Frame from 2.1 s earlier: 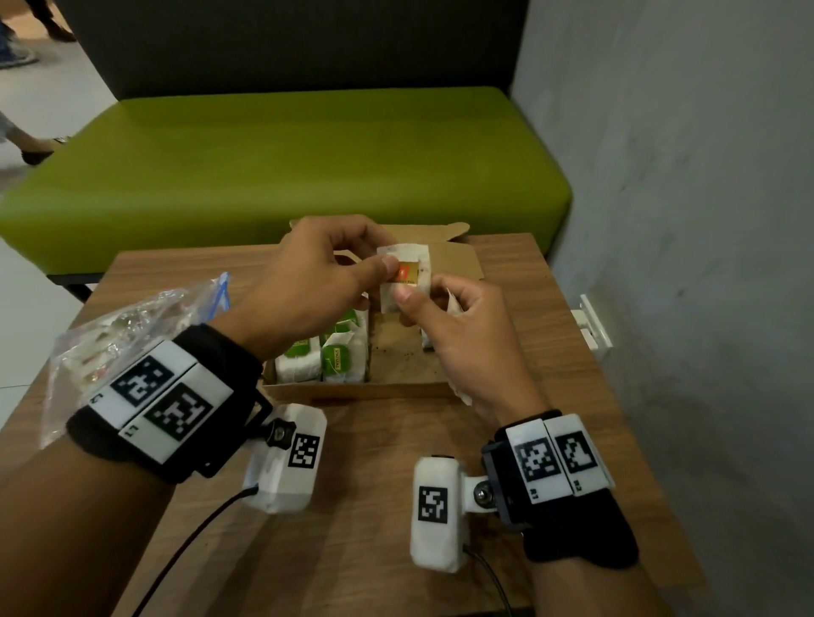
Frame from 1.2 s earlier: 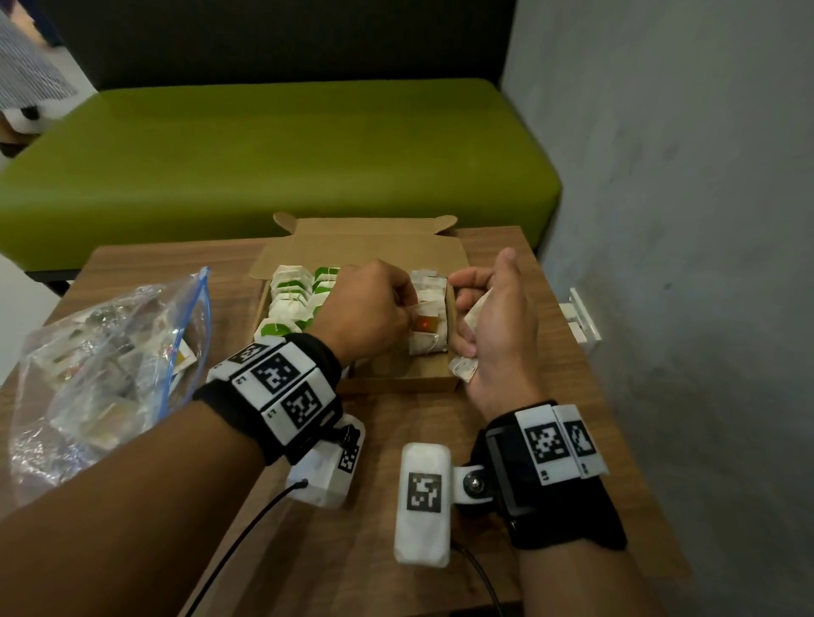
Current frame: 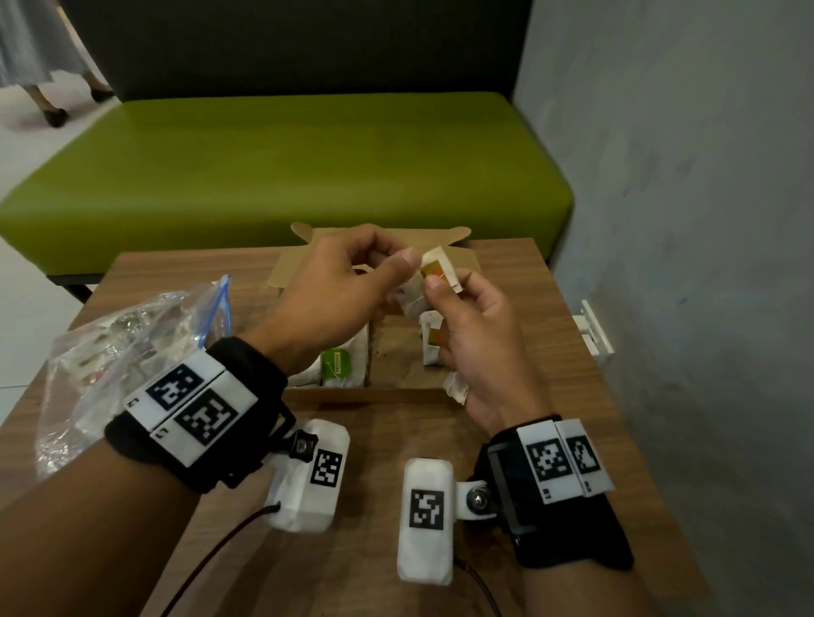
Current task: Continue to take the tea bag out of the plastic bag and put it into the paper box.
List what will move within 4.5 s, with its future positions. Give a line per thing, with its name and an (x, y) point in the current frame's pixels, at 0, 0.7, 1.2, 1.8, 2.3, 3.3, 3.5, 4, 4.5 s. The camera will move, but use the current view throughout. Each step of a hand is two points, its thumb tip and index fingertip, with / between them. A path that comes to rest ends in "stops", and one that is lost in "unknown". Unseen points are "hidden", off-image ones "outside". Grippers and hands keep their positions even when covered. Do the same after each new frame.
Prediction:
clear plastic zip bag with blue seal: (127, 354) (127, 354) (127, 354) (127, 354) (127, 354) (127, 354) (127, 354) (127, 354) (65, 396)
tea bag with orange tag: (426, 280) (415, 287) (400, 313) (400, 314) (400, 314) hidden hidden hidden hidden
tea bag with orange tag: hidden hidden (465, 370) (439, 310) (429, 278) (394, 316) stops
left hand: (415, 255)/(415, 264) (403, 271)/(403, 271) (382, 287)/(389, 291) (438, 259)/(432, 271) (428, 273)/(420, 275) (387, 301)/(387, 301) (386, 296)/(386, 299) (358, 275)/(335, 287) (117, 319)/(96, 308)
right hand: (426, 277)/(415, 277) (411, 287)/(403, 284) (462, 319)/(462, 282) (440, 308)/(462, 261) (422, 287)/(420, 275) (427, 291)/(424, 288) (426, 293)/(422, 291) (411, 302)/(407, 308) (230, 363)/(230, 372)

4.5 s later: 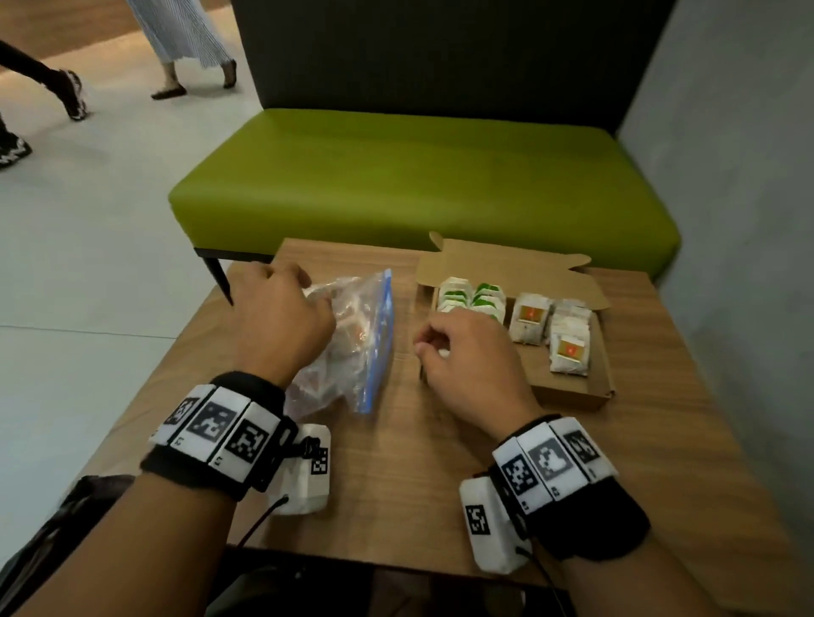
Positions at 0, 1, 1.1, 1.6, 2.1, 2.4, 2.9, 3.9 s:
clear plastic zip bag with blue seal: (346, 341) (320, 364) (318, 365) (319, 359) (324, 358) stops
left hand: (326, 292)/(305, 280) (301, 362)/(306, 331) (301, 364)/(305, 331) (300, 350)/(294, 327) (289, 345)/(292, 324) (286, 343)/(292, 325) (279, 338)/(286, 325) (288, 338)/(281, 324)
right hand: (414, 340)/(412, 347) (332, 386)/(333, 356) (330, 380)/(319, 372) (330, 362)/(328, 367) (321, 362)/(327, 366) (316, 377)/(319, 375) (344, 340)/(338, 356) (306, 367)/(312, 352)

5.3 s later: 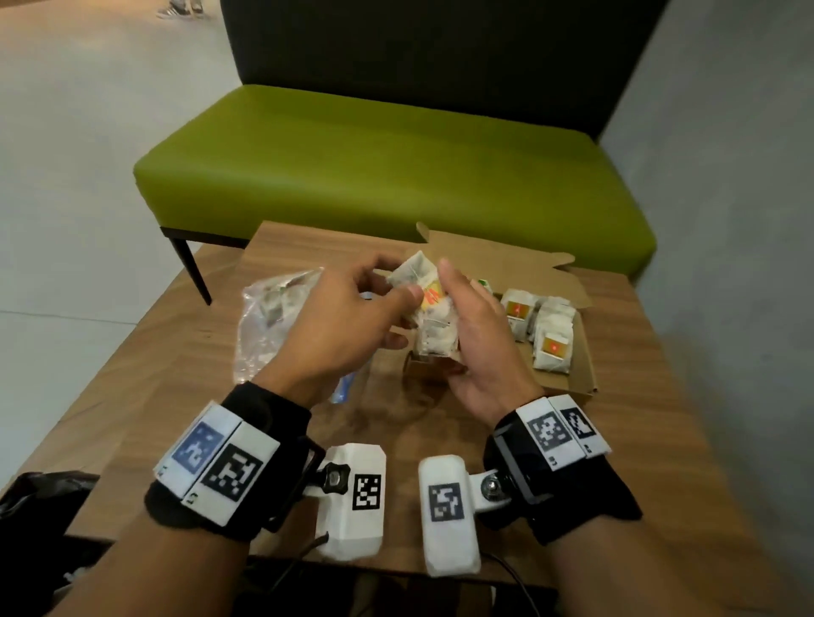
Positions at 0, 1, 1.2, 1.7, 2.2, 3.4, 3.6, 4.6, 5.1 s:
bunch of orange-tagged tea bags: (432, 312) (571, 327) (579, 335) (571, 338) (566, 337) (593, 338) (586, 339) (604, 318) (611, 316)
tea bag with orange tag: hidden hidden (621, 294) (610, 280) (596, 289) (549, 325) (561, 330) stops
left hand: (421, 283)/(424, 269) (551, 306)/(552, 264) (537, 297)/(547, 279) (546, 296)/(537, 289) (552, 296)/(544, 296) (512, 306)/(515, 313) (541, 289)/(521, 294) (573, 289)/(567, 286) (546, 284)/(543, 286)
right hand: (439, 260)/(416, 280) (623, 274)/(561, 287) (591, 288)/(571, 300) (548, 294)/(544, 291) (540, 306)/(539, 298) (576, 296)/(580, 301) (589, 284)/(574, 297) (563, 298)/(562, 310) (581, 291)/(573, 305)

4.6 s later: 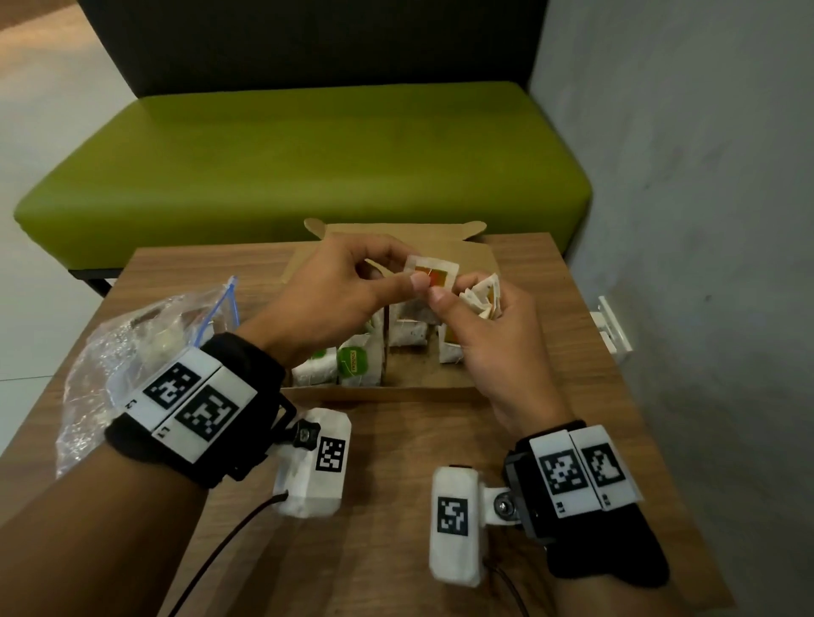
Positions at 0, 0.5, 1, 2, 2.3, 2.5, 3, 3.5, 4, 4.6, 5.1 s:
bunch of orange-tagged tea bags: (481, 299) (490, 295) (475, 311) (471, 292) (482, 296) (480, 298) (494, 294) (483, 299) (462, 308) hidden hidden
tea bag with orange tag: (429, 285) (417, 286) (411, 333) (411, 336) (411, 336) (411, 336) (411, 336) hidden hidden hidden hidden
tea bag with orange tag: hidden hidden hidden (423, 286) (434, 270) (431, 275) (425, 286) (411, 345) (408, 352) (408, 352) hidden
tea bag with orange tag: hidden hidden hidden hidden hidden hidden hidden hidden (457, 300) (440, 293) (410, 360)
left hand: (430, 274)/(429, 270) (412, 271)/(411, 273) (403, 313)/(400, 313) (404, 266)/(409, 242) (423, 230)/(429, 249) (422, 260)/(426, 261) (418, 267)/(420, 267) (409, 319)/(409, 321) (453, 270)/(455, 277) (425, 269)/(439, 255) (414, 344)/(420, 334)
right hand: (431, 285)/(433, 298) (451, 272)/(448, 289) (472, 281)/(444, 286) (415, 305)/(423, 264) (436, 288)/(426, 291) (433, 285)/(428, 291) (454, 268)/(447, 286) (441, 305)/(441, 296) (418, 308)/(410, 312) (433, 302)/(435, 289) (505, 259)/(453, 277)

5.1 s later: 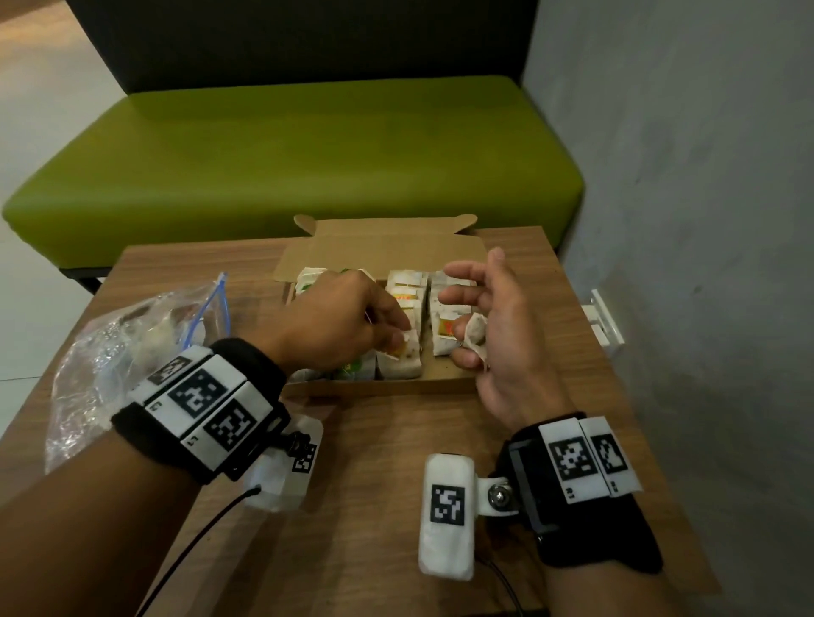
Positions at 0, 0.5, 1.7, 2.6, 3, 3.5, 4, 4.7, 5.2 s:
clear plastic zip bag with blue seal: (127, 354) (127, 354) (127, 354) (127, 354) (127, 354) (127, 354) (15, 419) (41, 429) (82, 427)
tea bag with orange tag: (476, 333) (456, 329) (422, 282) (447, 286) (455, 341) (446, 342) (436, 343) stops
left hand: (404, 338)/(410, 328) (474, 309)/(459, 298) (423, 286)/(414, 279) (436, 264)/(439, 269) (444, 312)/(448, 313) (358, 261)/(346, 276) (72, 380)/(79, 339) (111, 384)/(98, 342) (102, 408)/(111, 419)
right hand: (493, 251)/(441, 270) (525, 239)/(446, 235) (433, 288)/(437, 279) (456, 280)/(459, 262) (481, 292)/(474, 285) (378, 287)/(369, 287) (208, 384)/(176, 391) (157, 388)/(164, 403) (175, 391)/(191, 370)

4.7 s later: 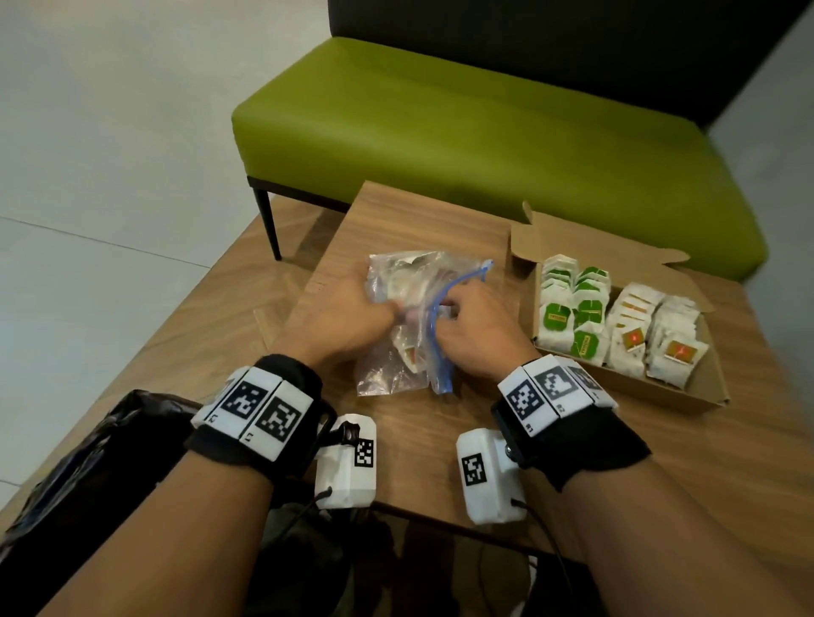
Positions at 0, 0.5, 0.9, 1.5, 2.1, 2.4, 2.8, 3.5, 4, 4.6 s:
bunch of white tea bags: hidden hidden hidden (460, 304) (542, 246) (632, 220) (728, 273) (744, 338) (717, 350) (715, 326)
tea bag with orange tag: hidden hidden hidden hidden hidden hidden hidden (655, 284) (679, 287) (682, 304)
left hand: (402, 299)/(382, 259) (400, 317)/(412, 328) (387, 320)/(407, 291) (378, 311)/(389, 277) (406, 263)/(360, 242) (533, 298)/(564, 235) (757, 314)/(714, 273) (653, 295)/(662, 284) (672, 286)/(670, 290) (729, 265)/(652, 295)
right hand: (421, 314)/(422, 328) (422, 321)/(432, 308) (422, 329)/(425, 317) (443, 306)/(446, 306) (525, 224)/(535, 224) (611, 185)/(629, 199) (704, 235)/(682, 238) (721, 320)/(751, 301) (697, 299)/(710, 314) (666, 306)/(678, 307)

